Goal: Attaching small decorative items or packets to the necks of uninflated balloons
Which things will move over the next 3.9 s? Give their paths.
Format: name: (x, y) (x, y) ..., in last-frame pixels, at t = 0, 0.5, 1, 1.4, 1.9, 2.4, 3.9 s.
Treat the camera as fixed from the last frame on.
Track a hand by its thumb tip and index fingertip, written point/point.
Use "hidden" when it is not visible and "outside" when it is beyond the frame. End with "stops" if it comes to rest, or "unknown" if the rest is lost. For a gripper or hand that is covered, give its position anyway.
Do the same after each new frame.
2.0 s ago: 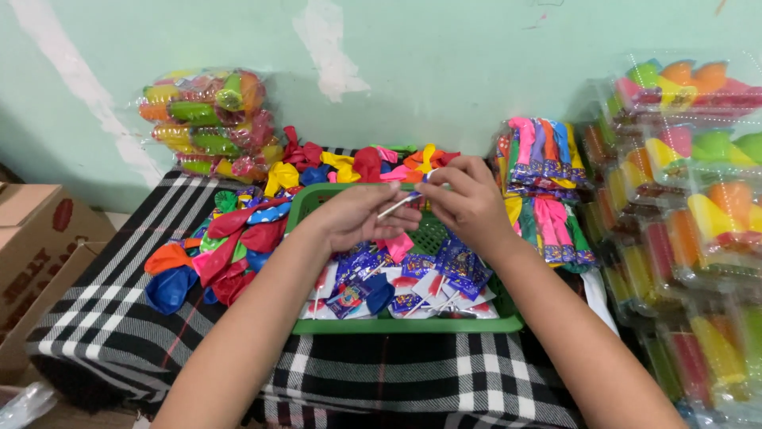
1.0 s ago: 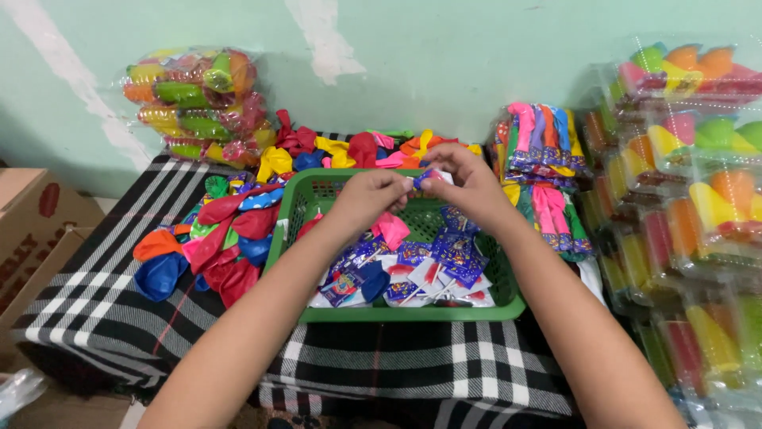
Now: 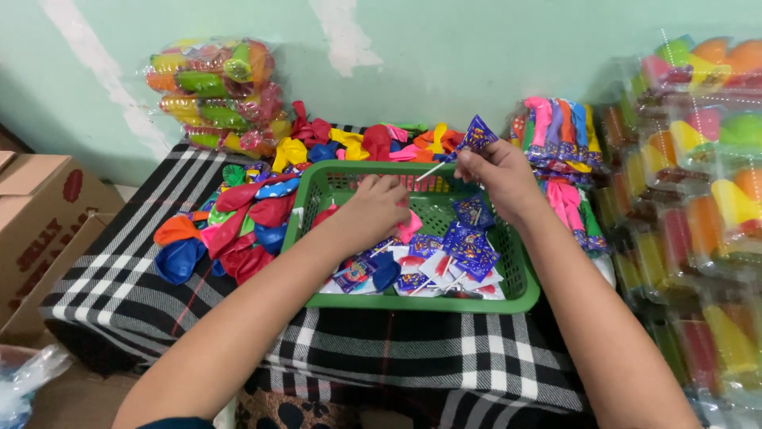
purple lollipop packet: (476, 137) (481, 130) (466, 141) (457, 145) (445, 147) (443, 144) (438, 154)
pink balloon: (407, 226) (390, 202) (405, 204) (411, 203) (412, 202) (418, 213) (416, 217)
left hand: (395, 235)/(403, 220) (394, 180)/(402, 163) (412, 191)/(413, 183) (416, 185)/(421, 177) (425, 177)/(428, 168) (423, 175)/(428, 175) (431, 181)/(433, 170)
right hand: (463, 156)/(466, 158) (467, 149)/(471, 150) (450, 160)/(456, 159) (445, 165)/(451, 171) (437, 171)/(450, 176) (439, 169)/(440, 166) (436, 167)/(443, 154)

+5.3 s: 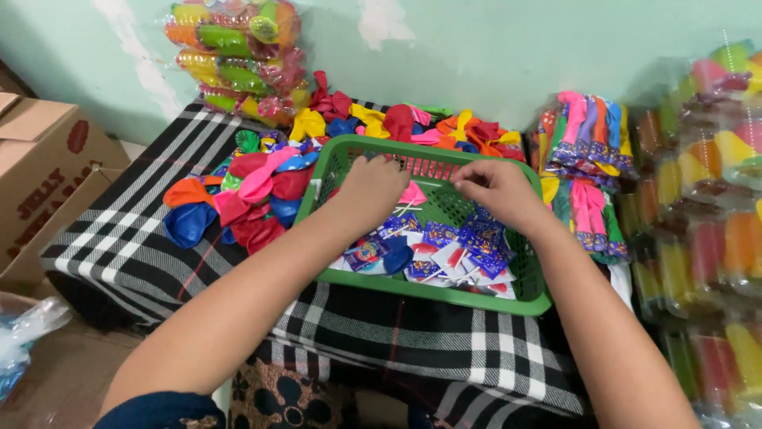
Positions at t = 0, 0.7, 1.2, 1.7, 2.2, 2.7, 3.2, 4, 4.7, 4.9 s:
purple lollipop packet: hidden hidden (454, 188) (447, 171) (456, 183) (449, 175) (442, 177) (458, 171) (502, 147) (519, 139)
red balloon: (346, 194) (346, 194) (346, 194) (346, 194) (346, 194) (346, 194) (346, 194) (346, 194) (366, 196) (369, 202)
left hand: (392, 186)/(399, 184) (415, 199)/(417, 189) (438, 186)/(436, 175) (430, 169)/(428, 150) (436, 177)/(443, 172) (429, 159)/(438, 164) (437, 174)/(439, 158) (430, 162)/(432, 139) (352, 200)/(365, 195) (382, 194)/(383, 185)
right hand: (460, 189)/(457, 185) (448, 249)/(449, 228) (455, 191)/(458, 154) (459, 187)/(445, 167) (461, 173)/(453, 167) (449, 183)/(447, 171) (448, 183)/(447, 177) (444, 193)/(441, 170) (480, 158)/(483, 152) (495, 142)/(504, 151)

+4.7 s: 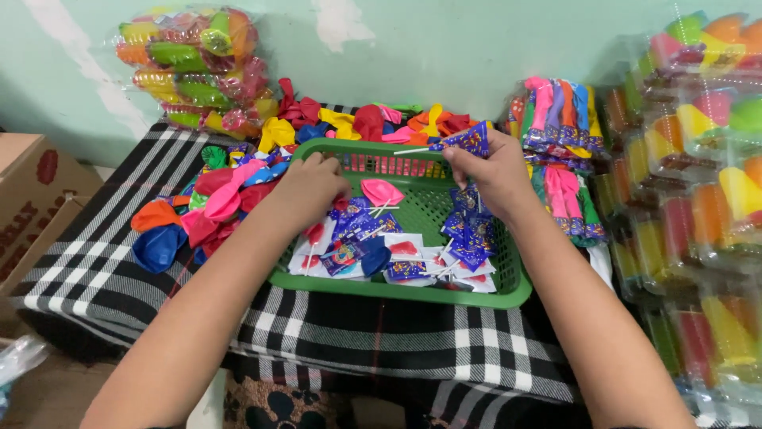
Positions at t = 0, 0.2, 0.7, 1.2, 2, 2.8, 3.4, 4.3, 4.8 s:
purple lollipop packet: (468, 141) (483, 131) (463, 141) (439, 164) (430, 135) (431, 146) (431, 148) hidden hidden
red balloon: (339, 203) (340, 208) (380, 199) (395, 204) (398, 210) (406, 217) (423, 213) (260, 173) hidden
pile of balloons with packets attached: (208, 212) (208, 212) (208, 212) (208, 212) (208, 212) (208, 212) (208, 212) (208, 212) (242, 198)
left hand: (328, 207)/(341, 200) (356, 198)/(356, 189) (391, 180)/(392, 167) (412, 183)/(415, 177) (417, 166)/(424, 177) (419, 173)/(419, 165) (411, 157)/(420, 165) (265, 182)/(268, 168) (269, 238)/(238, 183)
right hand: (448, 154)/(450, 148) (460, 137)/(470, 145) (444, 152)/(451, 155) (424, 184)/(430, 179) (426, 166)/(425, 160) (436, 161)/(439, 160) (439, 161)/(445, 159) (411, 186)/(406, 172) (321, 213)/(282, 168)

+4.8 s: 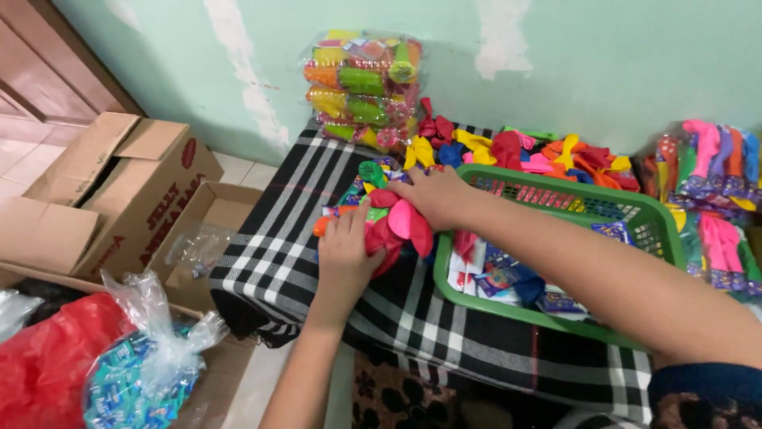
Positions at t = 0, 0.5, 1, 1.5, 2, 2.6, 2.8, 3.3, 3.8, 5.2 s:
purple lollipop packet: hidden hidden hidden hidden hidden (496, 227) (502, 227) (530, 186) (529, 189) (541, 203)
pink balloon: (508, 226) (508, 226) (508, 226) (508, 226) (537, 202) (633, 199) (633, 199) (633, 199) (633, 199) (576, 216)
pile of balloons with packets attached: (383, 217) (369, 225) (342, 214) stops
left hand: (384, 251)/(368, 200) (330, 247)/(354, 213) (456, 230)/(460, 206) (484, 182)/(480, 181) (515, 206)/(510, 191) (495, 192)/(500, 194) (493, 186)/(507, 187) (511, 191)/(516, 185) (522, 198)/(524, 199) (489, 202)/(504, 192)
right hand: (428, 231)/(393, 185) (409, 226)/(387, 177) (526, 227)/(519, 215) (520, 208)/(517, 204) (527, 192)/(530, 189) (526, 255)/(494, 234) (510, 229)/(514, 224) (526, 211)/(535, 170) (532, 197)/(533, 189) (533, 208)/(531, 204)

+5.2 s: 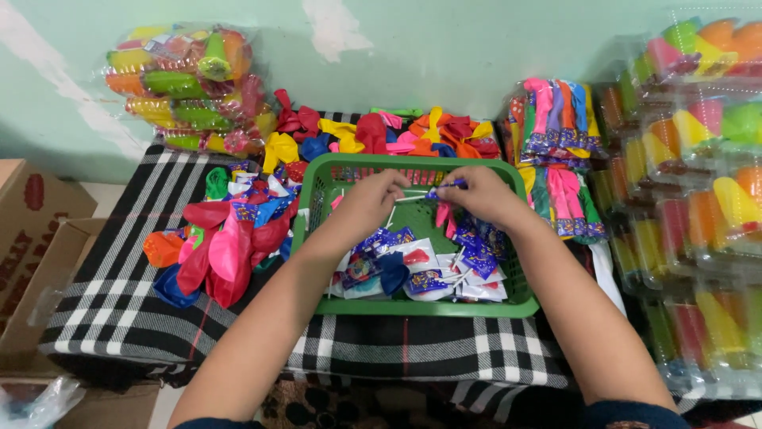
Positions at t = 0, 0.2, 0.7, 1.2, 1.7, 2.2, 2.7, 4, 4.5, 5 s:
purple lollipop packet: (450, 189) (454, 173) (444, 183) (484, 152) (468, 162) (450, 175) (428, 161) (430, 166) (431, 170) (410, 152)
pink balloon: (444, 214) (436, 206) (407, 184) (380, 194) (388, 207) (393, 205) (390, 213) (414, 226) (419, 228) (377, 212)
left hand: (391, 198)/(406, 185) (396, 203)/(410, 180) (400, 170)/(405, 174) (395, 171)/(398, 167) (403, 183)/(407, 172) (410, 186)/(412, 181) (406, 185)/(407, 179) (417, 189)/(417, 181) (414, 179)/(417, 174) (399, 175)/(394, 161)
right hand: (442, 196)/(441, 191) (447, 175)/(446, 173) (436, 191)/(433, 181) (466, 154)/(469, 155) (449, 170)/(456, 170) (434, 187)/(438, 179) (429, 177)/(453, 135) (433, 181)/(438, 180) (433, 185)/(438, 184) (451, 166)/(449, 149)

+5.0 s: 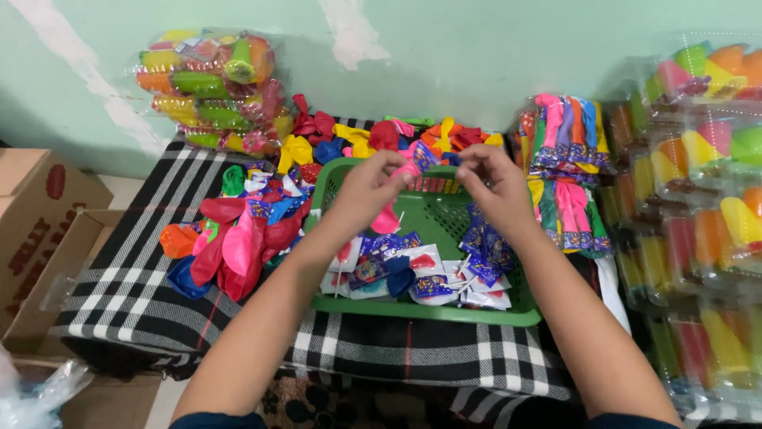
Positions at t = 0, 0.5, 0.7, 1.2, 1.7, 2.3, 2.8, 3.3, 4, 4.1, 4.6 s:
purple lollipop packet: (423, 156) (267, 174) hidden hidden hidden hidden hidden hidden hidden hidden hidden
pink balloon: (388, 212) (256, 189) (240, 225) stops
white packet with red lollipop: (423, 260) (423, 260) (423, 260) (424, 244) (429, 191) (423, 218) stops
purple and white lollipop packet: hidden hidden hidden hidden hidden hidden (427, 193) (433, 178) (430, 183) (433, 183) (457, 181)
left hand: (410, 178)/(406, 165) (261, 188)/(255, 175) (341, 203)/(342, 191) (413, 261)/(413, 240) (420, 193)/(419, 184) (406, 194)/(405, 187) (424, 183)/(427, 185) (422, 189)/(422, 159) (424, 186)/(424, 154) (423, 185)/(420, 152) (437, 194)/(442, 161)
right hand: (462, 172)/(461, 155) (435, 222)/(433, 217) (436, 267)/(430, 246) (435, 259)/(437, 244) (430, 214)/(428, 187) (440, 251)/(447, 250) (428, 205)/(426, 195) (433, 195)/(440, 191) (436, 192)/(433, 183) (436, 189)/(435, 183) (442, 193)/(441, 172)

